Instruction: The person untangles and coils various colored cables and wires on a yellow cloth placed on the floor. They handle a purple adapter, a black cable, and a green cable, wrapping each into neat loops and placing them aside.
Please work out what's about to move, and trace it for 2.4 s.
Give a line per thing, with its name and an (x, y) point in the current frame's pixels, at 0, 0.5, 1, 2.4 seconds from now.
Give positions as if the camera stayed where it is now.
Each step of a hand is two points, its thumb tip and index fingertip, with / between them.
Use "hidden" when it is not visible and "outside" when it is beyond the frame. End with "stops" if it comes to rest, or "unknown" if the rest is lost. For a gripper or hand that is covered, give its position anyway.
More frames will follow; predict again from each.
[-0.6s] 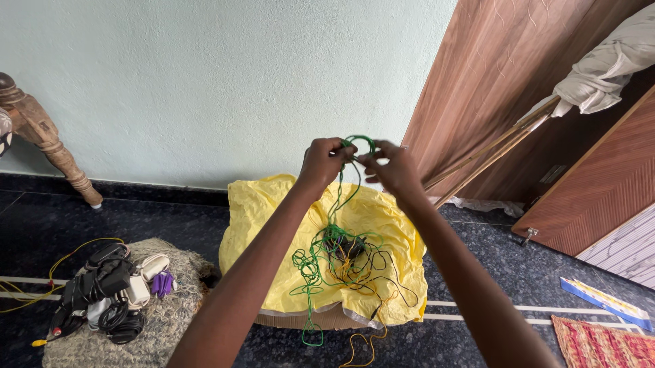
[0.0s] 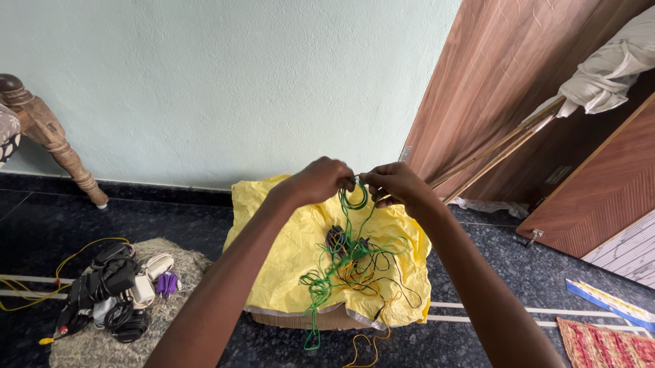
green cable: (344, 233) (333, 220) (337, 221) (383, 153)
left hand: (347, 184)/(346, 184) (346, 161)/(349, 158) (352, 160)/(353, 162) (346, 105)/(349, 85)
right hand: (367, 176)/(363, 184) (357, 153)/(355, 151) (364, 159)/(366, 156) (442, 37)/(437, 37)

